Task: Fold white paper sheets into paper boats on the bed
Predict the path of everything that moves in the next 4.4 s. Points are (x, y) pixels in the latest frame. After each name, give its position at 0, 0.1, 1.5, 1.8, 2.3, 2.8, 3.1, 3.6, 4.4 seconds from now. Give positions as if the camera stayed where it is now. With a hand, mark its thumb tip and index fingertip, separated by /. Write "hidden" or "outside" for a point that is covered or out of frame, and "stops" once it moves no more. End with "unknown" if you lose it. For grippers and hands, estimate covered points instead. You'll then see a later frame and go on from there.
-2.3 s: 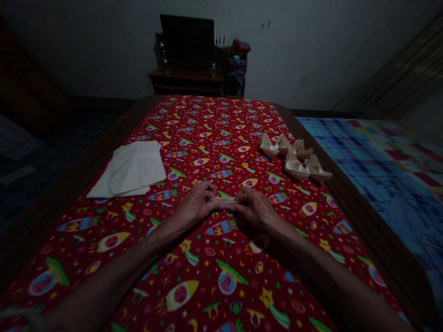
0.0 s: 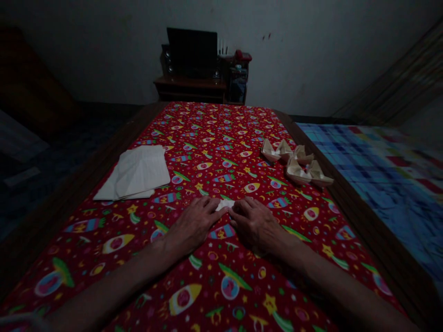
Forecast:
left hand: (211, 219)/(228, 210) (211, 219)/(227, 210) (216, 211)/(218, 210) (218, 209)/(220, 207) (223, 208)/(221, 200) (221, 205)/(218, 201) (223, 206)/(220, 204) (225, 210)/(222, 206) (226, 213)/(228, 213)
right hand: (234, 222)/(230, 215) (235, 221)/(231, 215) (240, 216)/(236, 213) (237, 212)/(233, 211) (238, 204)/(235, 206) (236, 211)/(230, 209) (235, 214)/(229, 216) (237, 212)/(233, 220) (236, 215)/(235, 227)

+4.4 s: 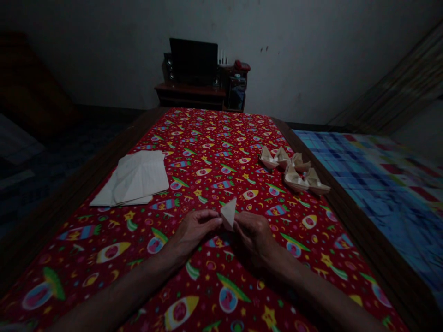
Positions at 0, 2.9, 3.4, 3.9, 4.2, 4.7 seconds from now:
small folded white paper piece: (229, 213) (262, 153) (262, 153) (263, 152) (264, 152) (266, 153)
right hand: (235, 222)/(234, 235) (263, 158)/(265, 153) unknown

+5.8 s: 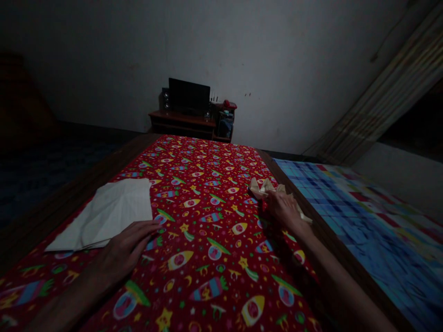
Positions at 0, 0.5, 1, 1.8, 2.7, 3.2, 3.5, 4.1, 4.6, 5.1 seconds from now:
left hand: (151, 238)/(161, 229) (150, 242)/(160, 236) (149, 242)/(159, 236) (134, 235)/(142, 223) (142, 227)/(141, 217) (141, 224)/(140, 219) (141, 223)/(140, 220) (141, 225)/(139, 226) (143, 221)/(144, 215) (150, 221)/(147, 214)
right hand: (270, 199)/(268, 193) (262, 198)/(263, 201) (262, 195)/(263, 197) (227, 258)/(231, 269) (224, 257)/(228, 265) stops

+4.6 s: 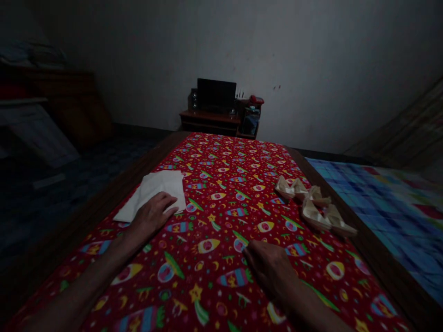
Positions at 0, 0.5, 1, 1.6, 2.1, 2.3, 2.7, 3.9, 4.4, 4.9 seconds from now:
white lined paper sheet: (161, 191) (161, 191) (161, 191) (161, 191) (161, 191) (162, 190) (167, 192) (225, 231) (232, 248) (235, 233)
left hand: (177, 207)/(176, 203) (181, 208)/(179, 202) (184, 208)/(182, 202) (184, 207)/(182, 203) (179, 201)/(176, 205) (179, 199)/(174, 206) (187, 207)/(182, 212) (205, 243)/(219, 232) (208, 256)/(223, 252) (211, 237)/(206, 245)
right hand: (248, 252)/(253, 262) (248, 253)/(252, 262) (248, 253)/(253, 262) (248, 253)/(252, 263) (248, 253)/(252, 262) (248, 253)/(251, 262) (247, 253)/(251, 262) (252, 247)/(247, 249) (260, 260)/(246, 259) (253, 239)/(256, 250)

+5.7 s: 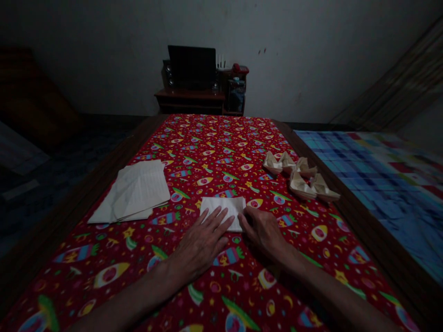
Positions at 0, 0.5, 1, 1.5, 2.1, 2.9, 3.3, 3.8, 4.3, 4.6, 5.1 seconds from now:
white lined paper sheet: (223, 213) (223, 213) (224, 213) (224, 214) (222, 214) (224, 215) (224, 215) (224, 215) (225, 214) (223, 217) (229, 249)
left hand: (226, 240)/(235, 220) (225, 238)/(234, 219) (225, 239)/(231, 226) (208, 222)/(213, 205) (199, 209)/(204, 199) (223, 245)/(230, 222) (204, 245)/(216, 226) (210, 233)/(213, 223) (206, 228)/(214, 214) (205, 228)/(215, 222) (212, 257)/(219, 251)
right hand: (243, 216)/(246, 224) (242, 215)/(245, 223) (237, 230)/(227, 212) (228, 239)/(227, 220) (226, 239)/(226, 220) (229, 253)/(228, 223) (244, 261)/(242, 231) (221, 234)/(214, 227) (219, 234)/(210, 217) (223, 234)/(218, 229) (246, 259)/(238, 253)

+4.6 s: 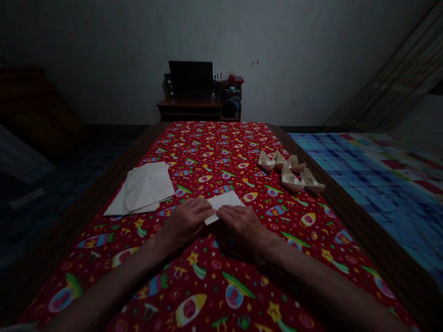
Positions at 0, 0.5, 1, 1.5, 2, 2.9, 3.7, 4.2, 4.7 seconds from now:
white lined paper sheet: (222, 207) (227, 232) (231, 230) (229, 219) (229, 219) (230, 219) (229, 219) (232, 219) (229, 197)
left hand: (207, 217)/(215, 212) (213, 240)/(219, 236) (215, 241)/(221, 241) (215, 221)/(215, 202) (221, 234)/(237, 224) (217, 247)/(229, 230) (221, 221)/(223, 209) (225, 216)/(221, 216) (222, 197)/(225, 188)
right hand: (222, 221)/(218, 219) (243, 241)/(236, 237) (253, 243)/(247, 241) (245, 221)/(250, 232) (245, 221)/(251, 230) (249, 257)/(241, 232) (244, 232)/(242, 233) (243, 226)/(244, 213) (241, 199)/(240, 190)

